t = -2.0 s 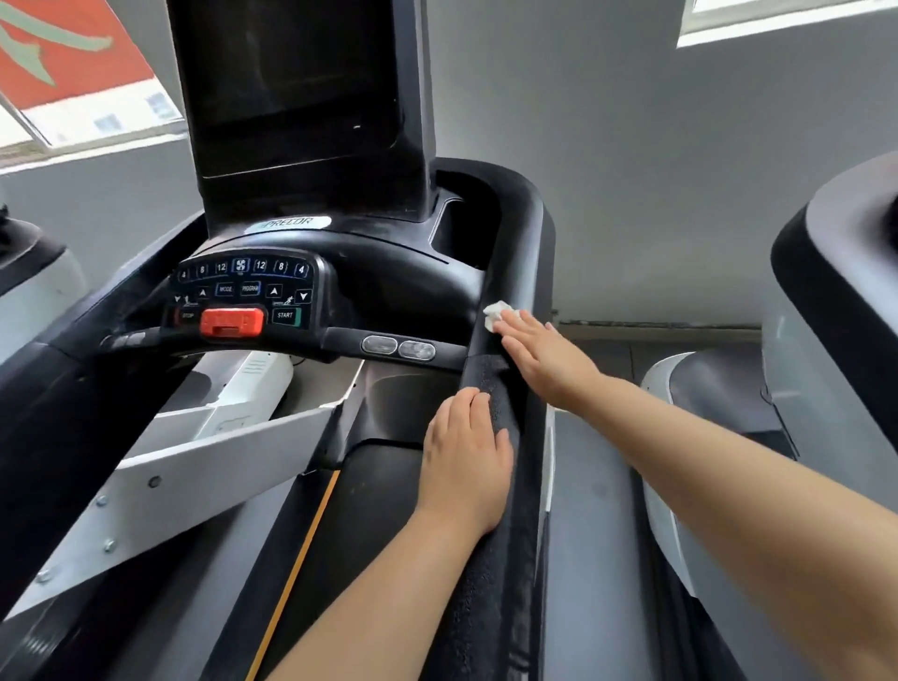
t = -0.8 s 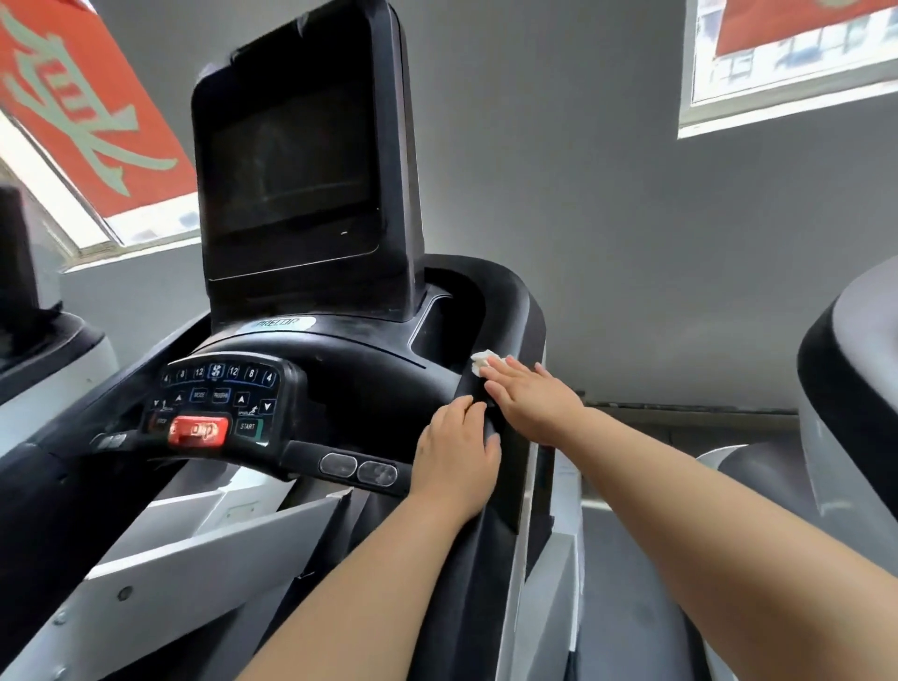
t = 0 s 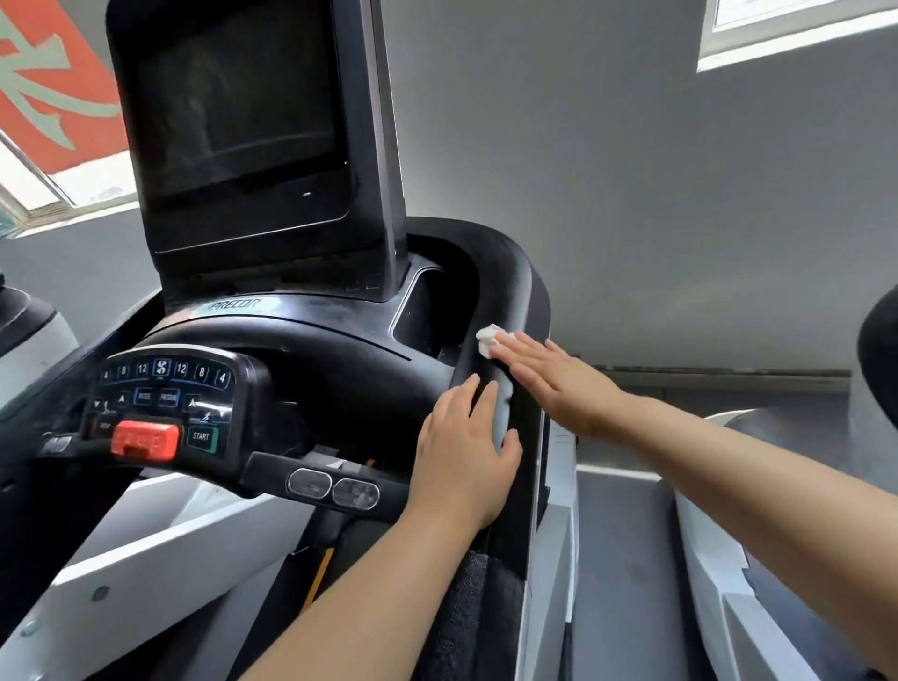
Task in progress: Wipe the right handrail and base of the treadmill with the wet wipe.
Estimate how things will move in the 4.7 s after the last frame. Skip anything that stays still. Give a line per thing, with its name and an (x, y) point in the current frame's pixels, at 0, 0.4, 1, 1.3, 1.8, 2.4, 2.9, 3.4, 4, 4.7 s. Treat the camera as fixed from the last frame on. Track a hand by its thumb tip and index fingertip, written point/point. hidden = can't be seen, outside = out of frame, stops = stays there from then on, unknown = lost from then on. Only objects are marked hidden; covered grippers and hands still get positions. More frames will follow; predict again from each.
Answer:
crumpled white wet wipe: (490, 338) (511, 301) (530, 297) (547, 293) (542, 330) (517, 326) (555, 360) (556, 343) (560, 334) (556, 388)
left hand: (513, 420)/(492, 366) (511, 420)/(491, 366) (513, 418)/(492, 364) (513, 419)/(492, 365) (513, 420)/(492, 366) (512, 422)/(492, 370) (511, 421)/(492, 369) (510, 423)/(496, 369) (525, 385)/(538, 348) (524, 386)/(540, 352)
right hand: (512, 362)/(489, 338) (515, 331)/(514, 306) (521, 323)/(521, 293) (532, 305)/(544, 287) (531, 356)/(536, 326) (519, 353)/(518, 323) (543, 375)/(539, 347) (559, 338)/(542, 334) (562, 344)/(553, 334) (562, 381)/(536, 382)

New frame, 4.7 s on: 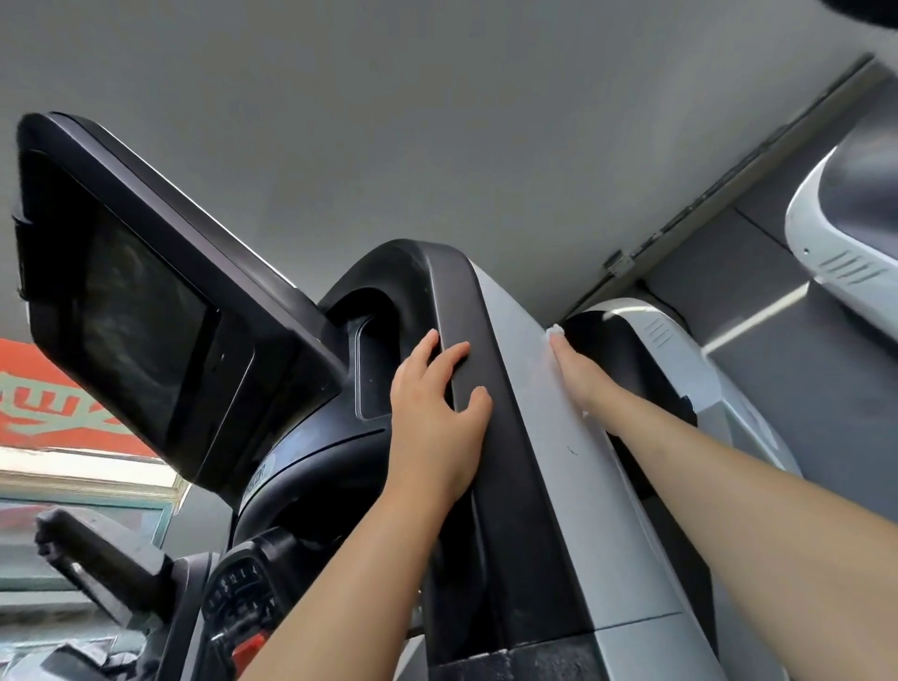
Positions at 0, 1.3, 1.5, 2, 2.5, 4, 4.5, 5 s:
crumpled white wet wipe: (554, 331) (522, 329) (525, 404) (455, 349) (514, 378) (597, 419) (560, 388) (516, 385)
left hand: (475, 381)/(467, 332) (475, 381)/(464, 331) (477, 379)/(455, 318) (483, 379)/(422, 308) (479, 385)/(423, 307) (477, 384)/(422, 309) (478, 381)/(438, 320) (476, 381)/(438, 319)
right hand: (547, 323)/(536, 339) (521, 342)/(516, 321) (538, 463)/(516, 404) (486, 372)/(447, 347) (529, 417)/(504, 376) (588, 419)/(579, 424) (550, 397)/(546, 389) (527, 421)/(517, 379)

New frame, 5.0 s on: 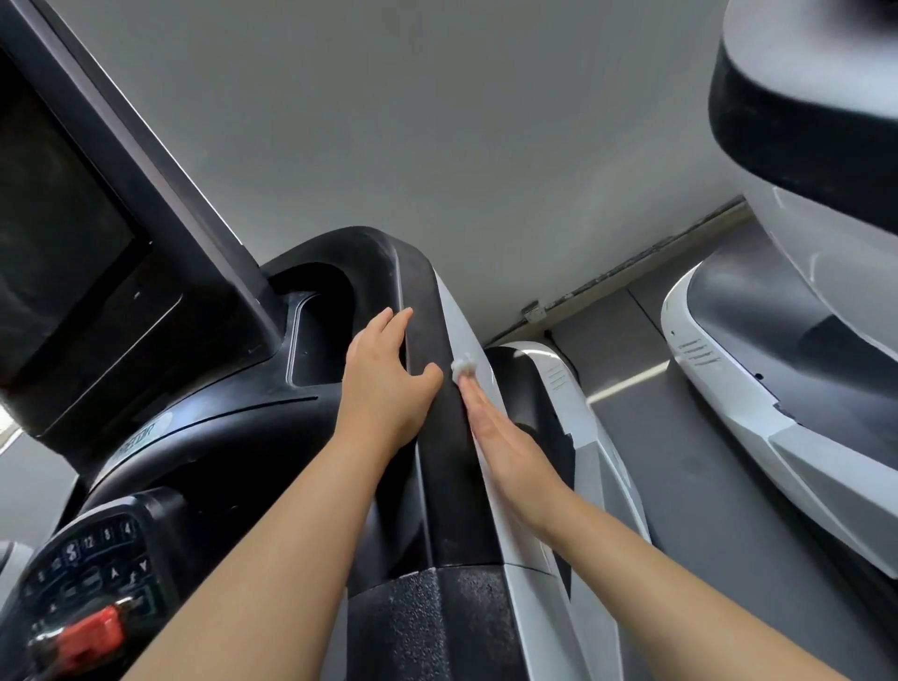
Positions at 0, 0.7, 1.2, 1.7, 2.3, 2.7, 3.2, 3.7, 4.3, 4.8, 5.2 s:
crumpled white wet wipe: (463, 368) (520, 444) (463, 360) (452, 345) (424, 360) (371, 372) (363, 315) (364, 320) (367, 514) (360, 432) (346, 387)
left hand: (427, 360)/(403, 299) (428, 359)/(403, 299) (428, 360)/(399, 297) (423, 350)/(398, 296) (376, 411)/(366, 370) (410, 476)/(368, 434) (397, 481)/(351, 428) (382, 510)/(348, 430) (320, 557)/(286, 495) (413, 635)/(351, 584) (403, 639)/(363, 584)
right hand: (469, 397)/(461, 366) (516, 444)/(500, 445) (464, 370)/(449, 362) (455, 371)/(443, 336) (415, 398)/(408, 353) (379, 396)/(364, 372) (376, 336)/(362, 321) (381, 343)/(371, 325) (403, 555)/(372, 519) (371, 457)/(360, 432) (356, 407)/(343, 380)

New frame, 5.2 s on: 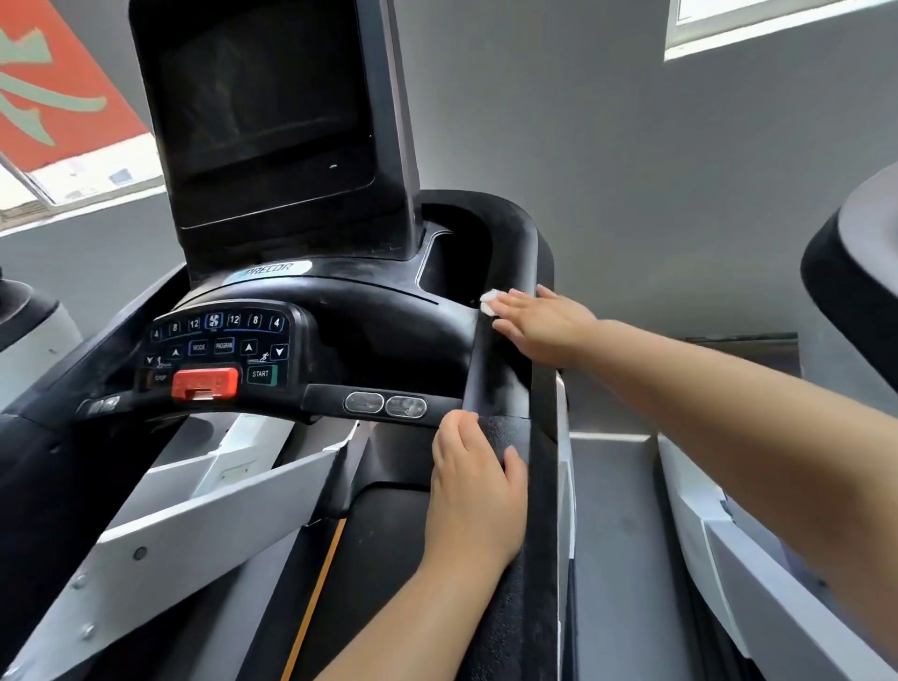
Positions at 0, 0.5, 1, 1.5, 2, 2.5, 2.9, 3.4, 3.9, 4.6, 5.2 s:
crumpled white wet wipe: (491, 302) (469, 314) (459, 390) (482, 362) (471, 395) (458, 432) (489, 422) (551, 412) (548, 423) (571, 489) (568, 470)
left hand: (508, 441)/(477, 412) (510, 440)/(477, 410) (512, 449)/(481, 412) (509, 449)/(475, 412) (489, 455)/(453, 394) (431, 503)/(431, 446) (458, 513)/(466, 449) (519, 509)/(504, 462) (530, 507)/(510, 460) (522, 502)/(515, 462) (521, 502)/(517, 464)
right hand: (498, 316)/(485, 298) (479, 324)/(460, 314) (483, 411)/(455, 394) (504, 392)/(482, 364) (495, 419)/(459, 407) (469, 447)/(452, 425) (499, 456)/(490, 410) (544, 441)/(545, 398) (537, 465)/(541, 413) (570, 493)/(559, 477) (578, 502)/(559, 465)

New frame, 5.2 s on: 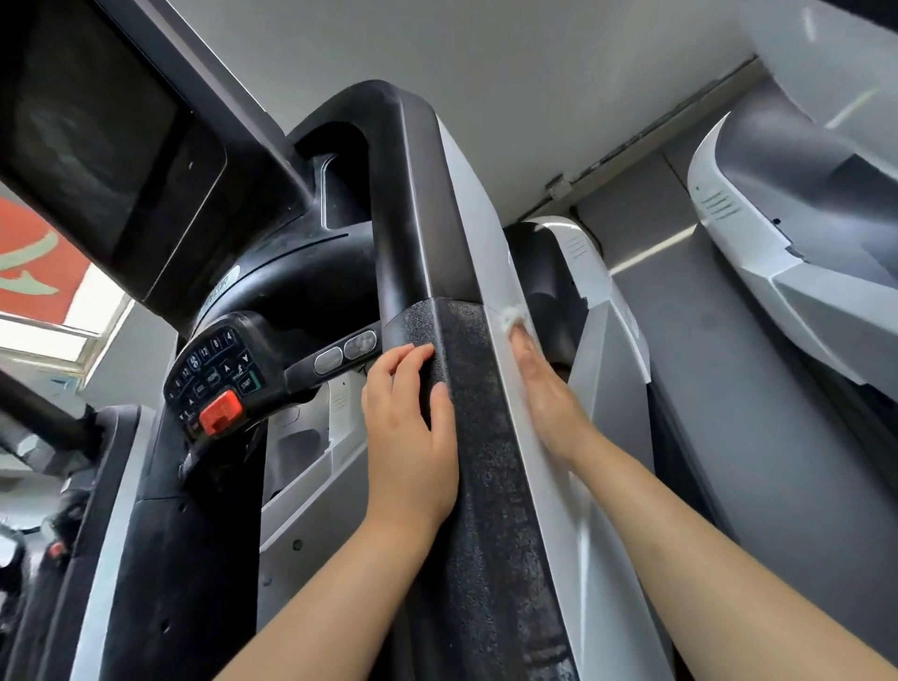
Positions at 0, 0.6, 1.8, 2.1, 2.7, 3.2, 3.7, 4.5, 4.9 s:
crumpled white wet wipe: (514, 320) (558, 373) (477, 307) (473, 407) (447, 437) (396, 470) (378, 415) (410, 548) (464, 533)
left hand: (438, 380)/(433, 346) (436, 380)/(430, 348) (437, 378)/(429, 344) (433, 380)/(427, 346) (354, 433)/(351, 387) (414, 513)/(415, 477) (410, 511)/(366, 463) (398, 524)/(363, 470) (416, 508)/(418, 449)
right hand: (525, 345)/(514, 319) (551, 373)/(543, 371) (475, 340)/(469, 294) (477, 480)/(467, 399) (448, 530)/(443, 424) (424, 526)/(401, 445) (396, 455)/(393, 391) (453, 641)/(429, 550) (474, 669)/(459, 527)

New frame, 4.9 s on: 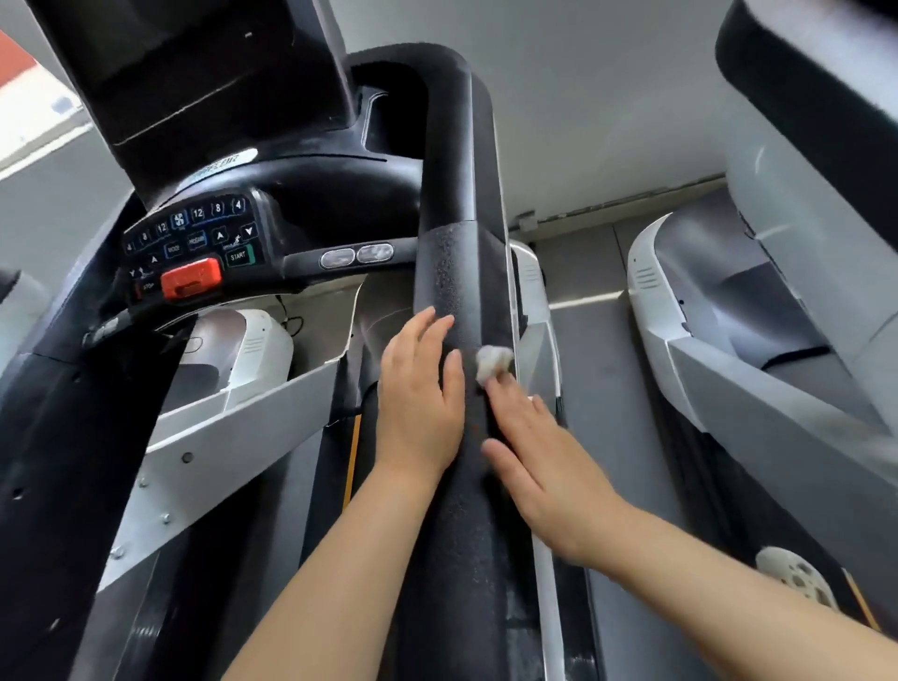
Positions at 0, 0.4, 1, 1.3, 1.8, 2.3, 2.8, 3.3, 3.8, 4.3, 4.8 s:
crumpled white wet wipe: (492, 362) (505, 345) (528, 342) (534, 379) (531, 347) (530, 345) (535, 385) (529, 361) (499, 286) (494, 284) (473, 254)
left hand: (451, 346)/(446, 319) (464, 347)/(463, 325) (468, 354)/(462, 323) (466, 356)/(467, 322) (466, 355)/(471, 322) (463, 355)/(470, 323) (465, 356)/(470, 323) (464, 354)/(468, 323) (464, 354)/(463, 324) (462, 351)/(461, 324) (428, 350)/(432, 313)
right hand: (483, 445)/(480, 367) (490, 401)/(495, 344) (512, 372)/(517, 334) (529, 389)/(518, 374) (527, 364)/(516, 344) (530, 359)/(518, 343) (532, 411)/(523, 378) (530, 362)/(515, 361) (499, 318)/(484, 285) (494, 316)/(480, 284) (466, 291)/(459, 254)

